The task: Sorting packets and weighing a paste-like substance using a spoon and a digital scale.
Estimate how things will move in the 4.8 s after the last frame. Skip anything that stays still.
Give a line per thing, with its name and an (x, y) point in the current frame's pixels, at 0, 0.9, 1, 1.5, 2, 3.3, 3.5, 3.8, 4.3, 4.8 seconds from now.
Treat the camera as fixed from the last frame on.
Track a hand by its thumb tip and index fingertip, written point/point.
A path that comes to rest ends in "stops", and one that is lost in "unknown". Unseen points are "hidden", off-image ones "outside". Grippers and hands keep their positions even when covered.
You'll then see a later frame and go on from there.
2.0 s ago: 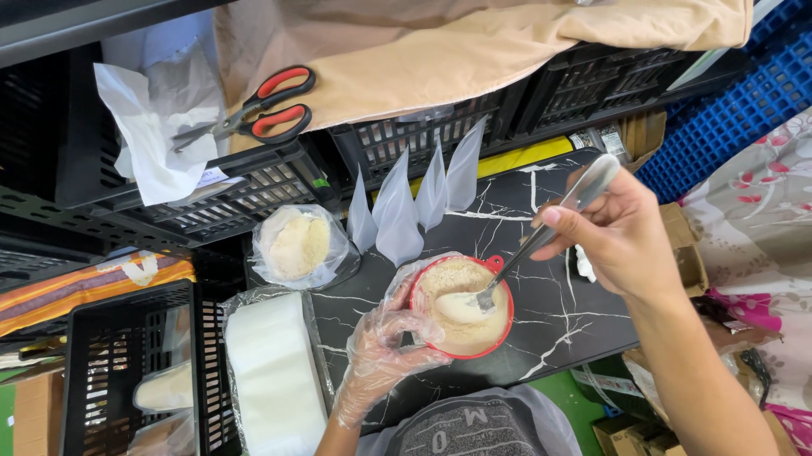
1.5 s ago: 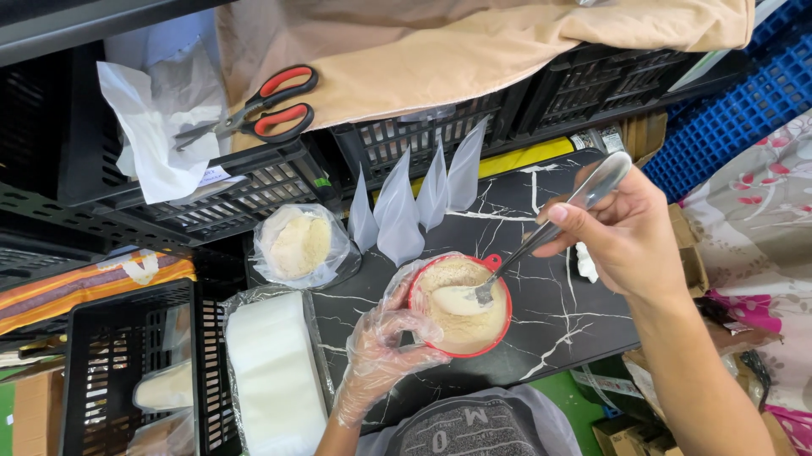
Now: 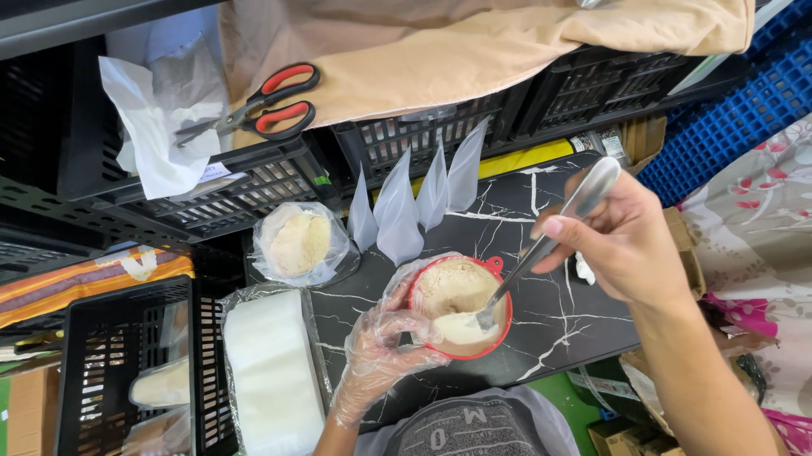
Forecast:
metal spoon: (535, 252) (533, 241) (532, 243) (532, 238) (542, 229) (537, 322) (530, 329) (530, 337) (524, 339) (533, 335)
right hand: (550, 223)/(569, 201) (552, 213)/(572, 190) (547, 217)/(568, 198) (548, 212)/(568, 194) (556, 202)/(574, 181) (614, 372)/(580, 351) (598, 371)/(560, 351) (597, 371)/(566, 355) (589, 390)/(554, 356) (599, 419)/(556, 361)

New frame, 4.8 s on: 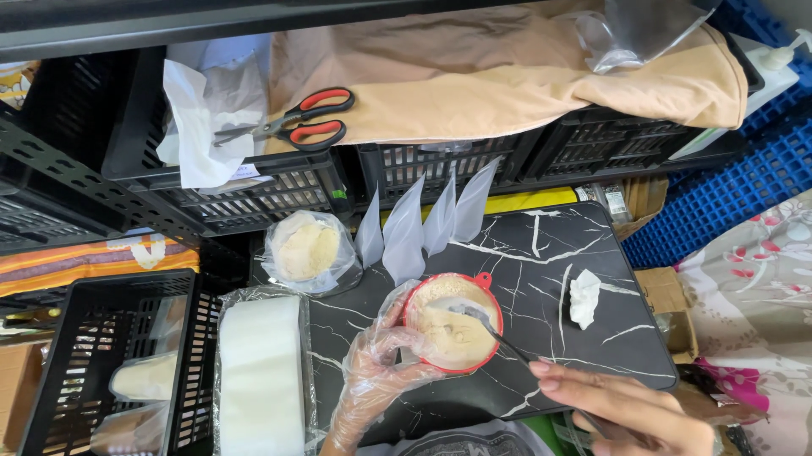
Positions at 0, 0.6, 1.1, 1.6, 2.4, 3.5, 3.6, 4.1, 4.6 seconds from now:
metal spoon: (523, 357) (515, 377) (525, 375) (509, 348) (517, 356) (504, 337) stops
right hand: (578, 444)/(542, 384) (563, 426)/(535, 398) (585, 426)/(552, 397) (563, 382)/(580, 404) (574, 409)/(556, 385) (540, 378)/(520, 346) (544, 376)/(539, 359) (551, 387)/(536, 366) (551, 385)/(521, 349)

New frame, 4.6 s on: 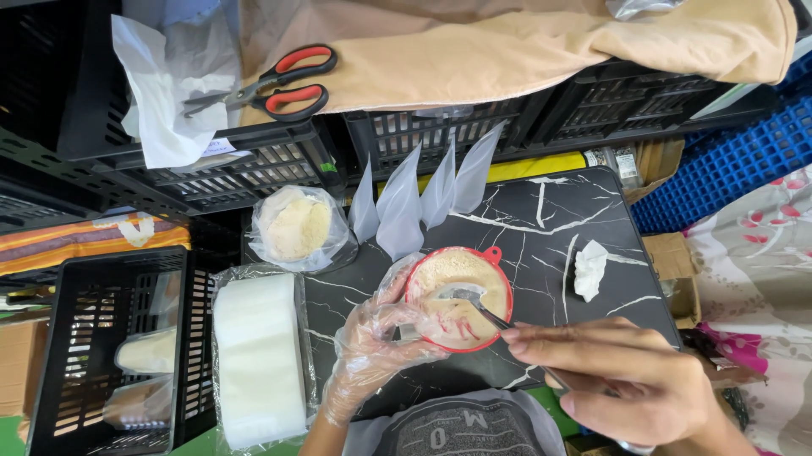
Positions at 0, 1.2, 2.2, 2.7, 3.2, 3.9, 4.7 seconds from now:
metal spoon: (507, 329) (507, 335) (527, 336) (520, 360) (515, 344) (480, 345) (485, 360)
right hand: (555, 386)/(523, 348) (546, 396)/(530, 368) (587, 419)/(591, 395) (568, 434)/(553, 415) (558, 405)/(554, 391) (495, 451)/(481, 389) (540, 452)/(499, 411)

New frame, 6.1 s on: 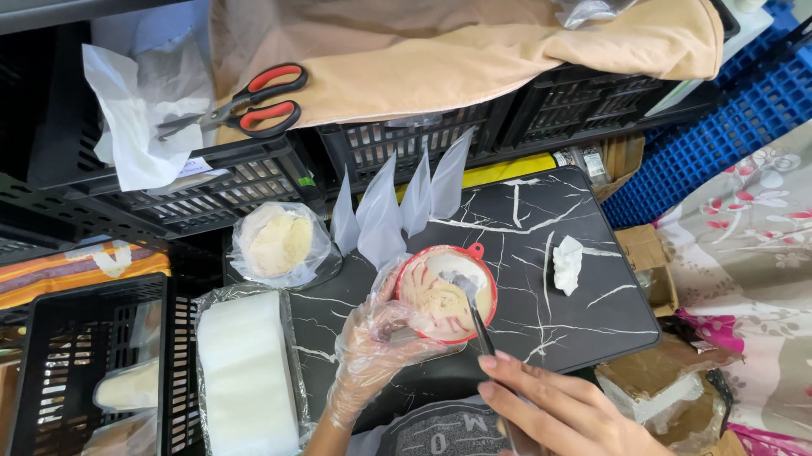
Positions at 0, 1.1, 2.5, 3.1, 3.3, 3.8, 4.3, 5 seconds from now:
metal spoon: (483, 337) (477, 340) (554, 309) (544, 256) (531, 240) (540, 249) (532, 245) (484, 329)
left hand: (446, 342)/(421, 331) (438, 346)/(415, 333) (450, 347)/(416, 331) (441, 349)/(424, 332) (438, 352)/(408, 308) (439, 342)/(424, 325) (443, 347)/(429, 332) (448, 342)/(417, 329)
right hand: (500, 435)/(486, 386) (501, 435)/(484, 394) (608, 308)/(645, 324) (587, 234)/(624, 227) (567, 215)/(602, 201) (587, 223)/(623, 214) (568, 219)/(600, 205) outside/(496, 383)

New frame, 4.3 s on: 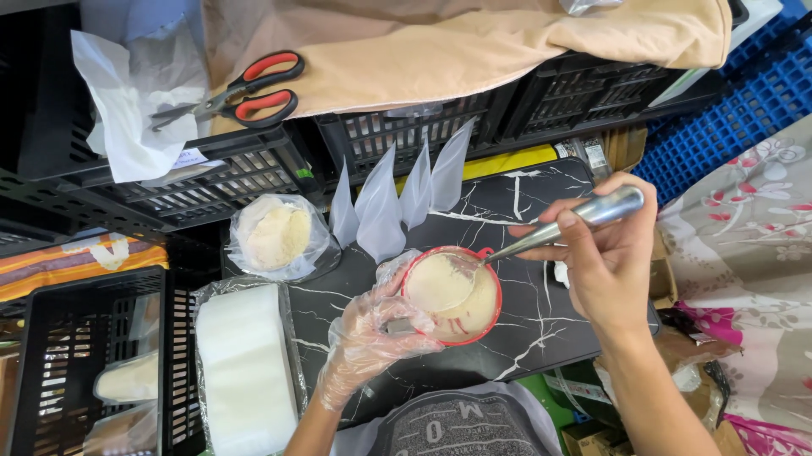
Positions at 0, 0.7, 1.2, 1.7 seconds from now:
metal spoon: (530, 241) (481, 327) (463, 362) (466, 358)
right hand: (567, 214)/(600, 200) (516, 455)/(493, 381) (463, 435)/(462, 414) (484, 421)/(467, 400)

